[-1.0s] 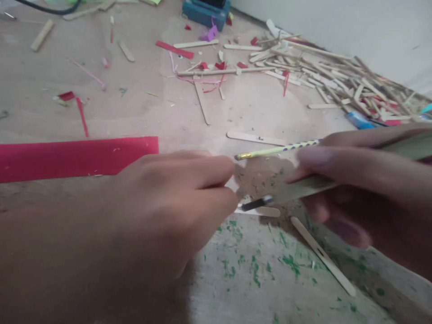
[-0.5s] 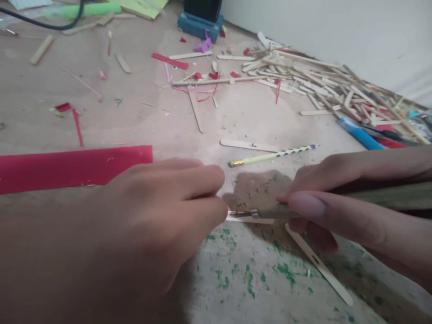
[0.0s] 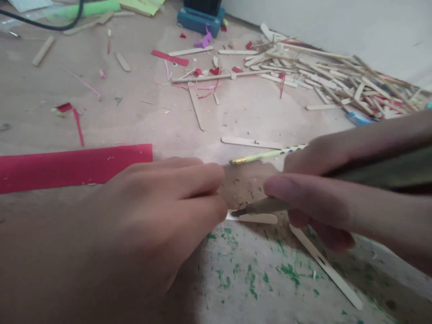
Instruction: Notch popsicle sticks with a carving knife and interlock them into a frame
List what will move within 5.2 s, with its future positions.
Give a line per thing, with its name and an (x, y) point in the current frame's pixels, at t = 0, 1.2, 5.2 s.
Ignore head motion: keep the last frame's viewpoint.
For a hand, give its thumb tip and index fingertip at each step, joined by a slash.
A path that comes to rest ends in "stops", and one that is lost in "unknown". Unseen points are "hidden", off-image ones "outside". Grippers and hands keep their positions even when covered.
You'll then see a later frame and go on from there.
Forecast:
wooden-handled carving knife: (344, 178) (339, 168) (347, 242)
left hand: (252, 206)/(259, 227) (249, 205)/(245, 232) (248, 202)/(242, 232)
right hand: (304, 194)/(333, 226) (313, 206)/(309, 197) (349, 228)/(321, 224)

